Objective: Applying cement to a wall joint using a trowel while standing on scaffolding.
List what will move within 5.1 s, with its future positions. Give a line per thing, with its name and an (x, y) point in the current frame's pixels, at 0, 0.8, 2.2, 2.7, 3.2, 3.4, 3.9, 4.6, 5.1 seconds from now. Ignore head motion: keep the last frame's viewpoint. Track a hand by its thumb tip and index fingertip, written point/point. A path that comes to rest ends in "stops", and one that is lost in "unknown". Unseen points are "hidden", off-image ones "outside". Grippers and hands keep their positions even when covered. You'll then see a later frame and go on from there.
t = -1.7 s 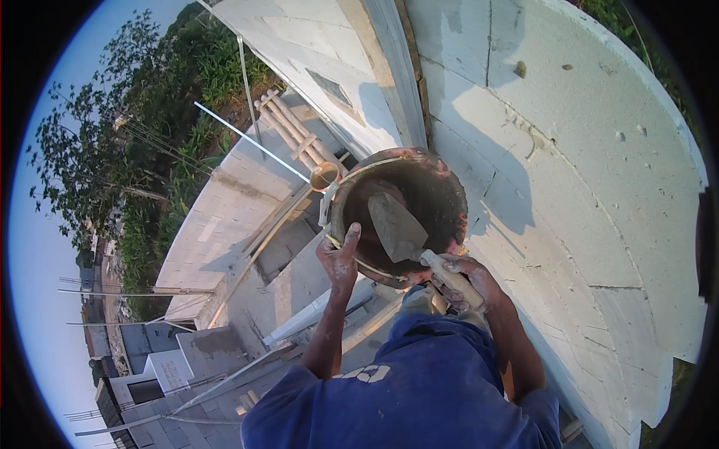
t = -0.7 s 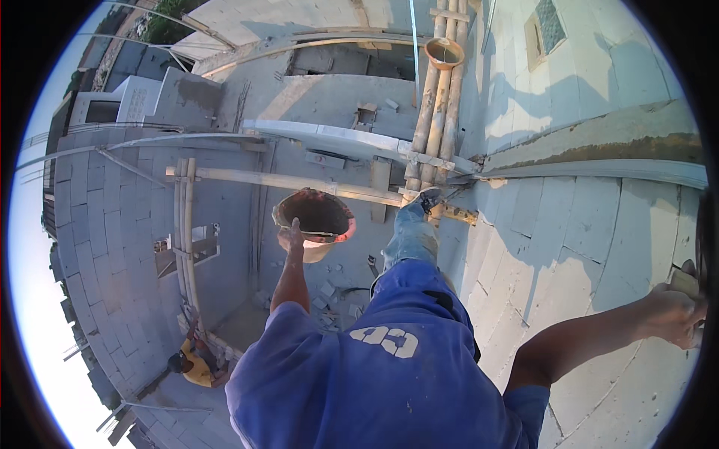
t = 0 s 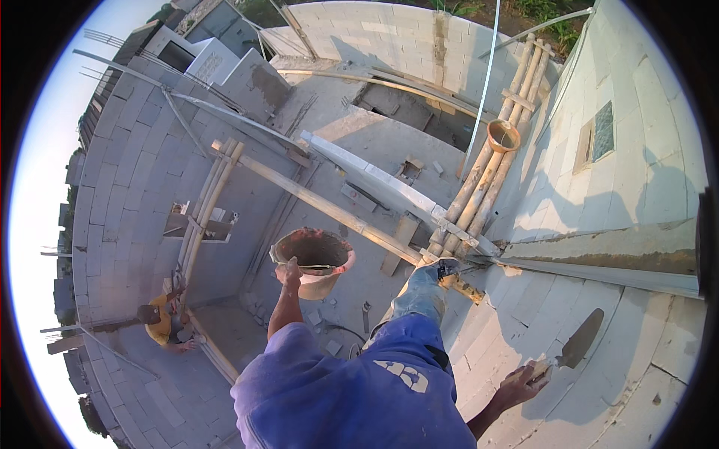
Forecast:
mortar-stained pink bucket: (311, 262) (311, 244) hidden hidden hidden hidden hidden hidden hidden

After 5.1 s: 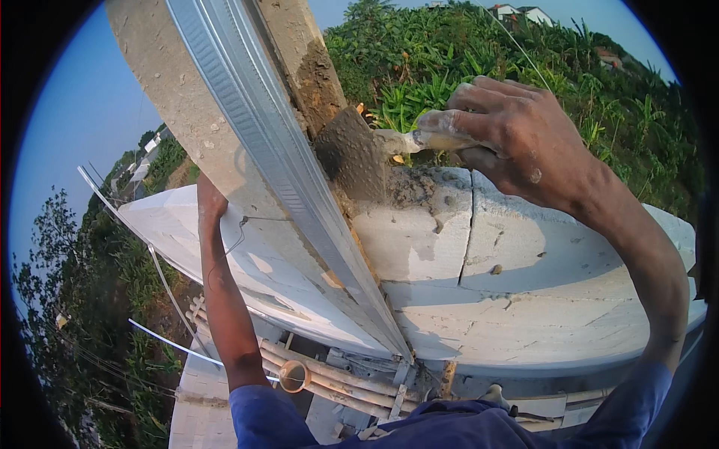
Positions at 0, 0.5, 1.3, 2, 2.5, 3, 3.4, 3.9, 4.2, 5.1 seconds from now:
wooden-handled trowel: (384, 148) (511, 330) (540, 394) (523, 372) (495, 378) (515, 385) (516, 381) (534, 372) (534, 380) (484, 383)
left hand: (232, 175)/(226, 163) (208, 168)/(203, 159) (434, 434)/(430, 443) (461, 434)/(465, 443) (463, 444)/outside (476, 437)/outside outside outside outside (467, 416)/(464, 424)

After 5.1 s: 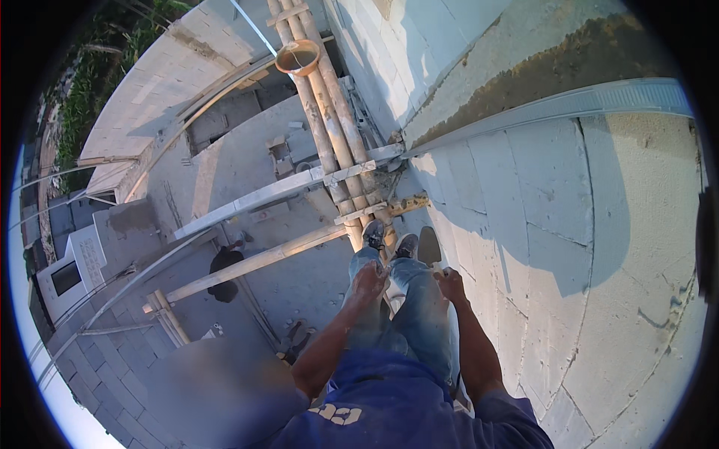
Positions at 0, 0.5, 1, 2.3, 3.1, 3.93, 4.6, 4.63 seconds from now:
wooden-handled trowel: (433, 259) (376, 211) (369, 171) (364, 142) (350, 168) stops
claw hammer with yellow handle: hidden hidden (396, 294) hidden (379, 166) (394, 155) stops
left hand: (389, 268)/(376, 269) (381, 215)/(384, 221) (374, 171)/(379, 176) (358, 145)/(363, 145) (351, 172)/(356, 166) stops
right hand: (434, 276)/(442, 275) (391, 230)/(392, 221) (435, 257)/(430, 255) (408, 302)/(410, 301) (382, 172)/(385, 176) (392, 155)/(393, 159) stops

